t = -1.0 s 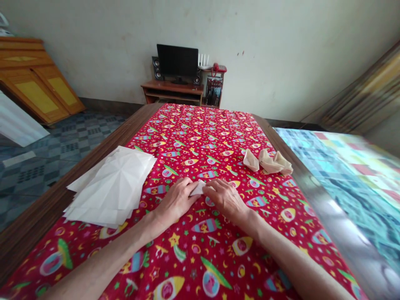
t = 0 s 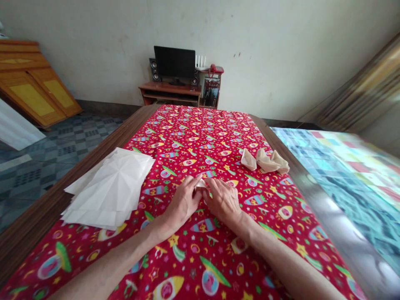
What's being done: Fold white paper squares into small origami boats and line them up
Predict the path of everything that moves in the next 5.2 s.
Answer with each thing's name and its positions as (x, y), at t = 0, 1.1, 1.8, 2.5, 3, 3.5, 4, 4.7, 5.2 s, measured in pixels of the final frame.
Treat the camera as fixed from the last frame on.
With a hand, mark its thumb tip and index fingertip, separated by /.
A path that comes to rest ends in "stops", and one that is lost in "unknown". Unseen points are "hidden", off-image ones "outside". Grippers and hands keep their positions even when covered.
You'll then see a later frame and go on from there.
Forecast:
small folded paper boat: (201, 183) (209, 201) (207, 202) (208, 203) (207, 202) (204, 195) (210, 195) (207, 199) (207, 199)
left hand: (197, 189)/(205, 175) (204, 204)/(209, 197) (200, 204)/(200, 209) (206, 202)/(198, 205) (200, 202)/(194, 203) (197, 193)/(197, 197) (206, 196)/(207, 196) (202, 196)/(199, 200) (204, 195)/(198, 197)
right hand: (207, 187)/(206, 186) (215, 203)/(209, 198) (216, 204)/(214, 205) (211, 202)/(217, 205) (216, 202)/(219, 207) (207, 205)/(209, 207) (217, 196)/(214, 198) (213, 197)/(215, 203) (212, 197)/(217, 200)

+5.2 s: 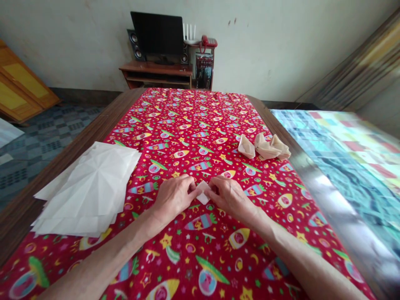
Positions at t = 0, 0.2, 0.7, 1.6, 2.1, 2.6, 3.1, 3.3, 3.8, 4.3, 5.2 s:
small folded paper boat: (202, 193) (203, 192) (203, 192) (205, 191) (207, 175) (204, 181) (208, 182) (208, 182) (206, 182) (204, 182) (200, 181)
left hand: (199, 189)/(192, 192) (197, 190)/(190, 191) (197, 184)/(195, 185) (203, 180)/(202, 184) (189, 167)/(187, 170) (184, 176)/(183, 179) (196, 193)/(211, 179) (205, 197)/(211, 181) (201, 198)/(208, 183) (188, 194)/(196, 182) (203, 181)/(204, 185)
right hand: (207, 190)/(212, 193) (209, 191)/(212, 193) (211, 194)/(211, 199) (213, 183)/(211, 187) (226, 171)/(225, 175) (223, 176)/(223, 181) (222, 177)/(223, 181) (223, 178)/(222, 180) (212, 198)/(205, 188) (219, 190)/(214, 184) (211, 200)/(211, 202)

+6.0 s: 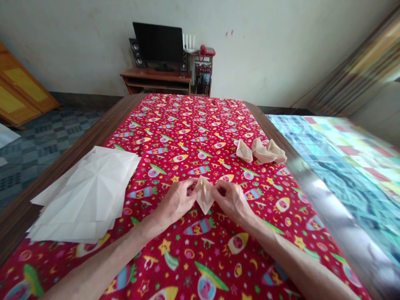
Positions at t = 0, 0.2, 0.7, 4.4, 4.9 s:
creased white paper square: hidden hidden hidden (98, 178) (112, 181)
left hand: (198, 191)/(204, 183) (203, 191)/(205, 180) (205, 184)/(210, 185) unknown
right hand: (213, 190)/(218, 198) (213, 190)/(218, 198) (215, 190)/(214, 179) (221, 189)/(223, 195) (220, 190)/(222, 195)

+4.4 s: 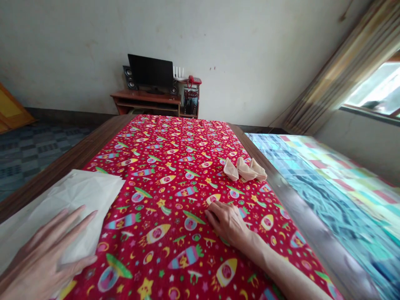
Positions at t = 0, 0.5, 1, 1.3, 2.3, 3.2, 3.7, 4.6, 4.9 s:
creased white paper square: (72, 208) (88, 210) (104, 212) (175, 202) (182, 211) (185, 224) (186, 209) stops
right hand: (208, 211)/(211, 216) (208, 212)/(210, 216) (208, 212)/(210, 216) (208, 217)/(204, 205) (208, 224)/(199, 223) (218, 237)/(205, 234) (207, 219)/(210, 228) (206, 209)/(210, 218) (205, 209)/(211, 217)

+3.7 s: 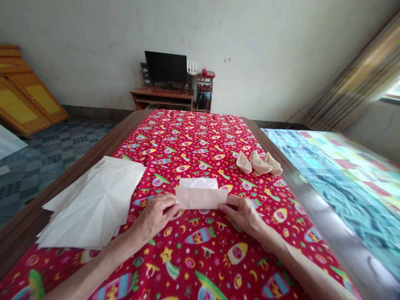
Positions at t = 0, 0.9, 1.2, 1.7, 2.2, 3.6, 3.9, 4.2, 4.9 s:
left hand: (180, 203)/(178, 213) (182, 195)/(182, 192) (202, 210)/(209, 198) (206, 215)/(214, 201) (206, 217)/(214, 204) (199, 204)/(205, 187) (184, 211)/(194, 195) (197, 231)/(209, 212) (188, 213)/(195, 197)
right hand: (220, 206)/(222, 214) (218, 197)/(222, 206) (217, 197)/(222, 205) (218, 197)/(222, 204) (218, 199)/(212, 188) (207, 234)/(201, 206) (219, 235)/(211, 208) (215, 233)/(208, 208) (203, 215)/(201, 215)

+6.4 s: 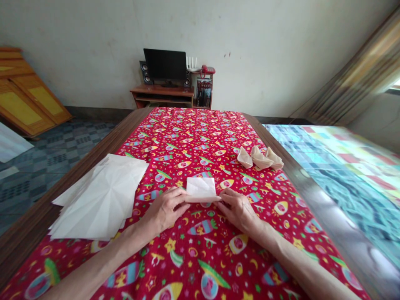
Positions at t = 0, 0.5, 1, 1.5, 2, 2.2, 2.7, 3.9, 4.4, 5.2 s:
left hand: (187, 203)/(193, 200) (190, 190)/(184, 197) (189, 185)/(186, 184) (205, 211)/(211, 193) (206, 209)/(211, 194) (205, 209)/(210, 193) (194, 211)/(202, 196) (194, 194)/(192, 197) (195, 197)/(192, 199) (198, 200)/(205, 186)
right hand: (216, 202)/(215, 205) (214, 191)/(218, 198) (214, 187)/(219, 194) (213, 188)/(218, 195) (214, 198)/(208, 191) (209, 220)/(205, 195) (211, 210)/(205, 196) (211, 192)/(216, 190) (215, 191)/(213, 188) (214, 199)/(212, 202)

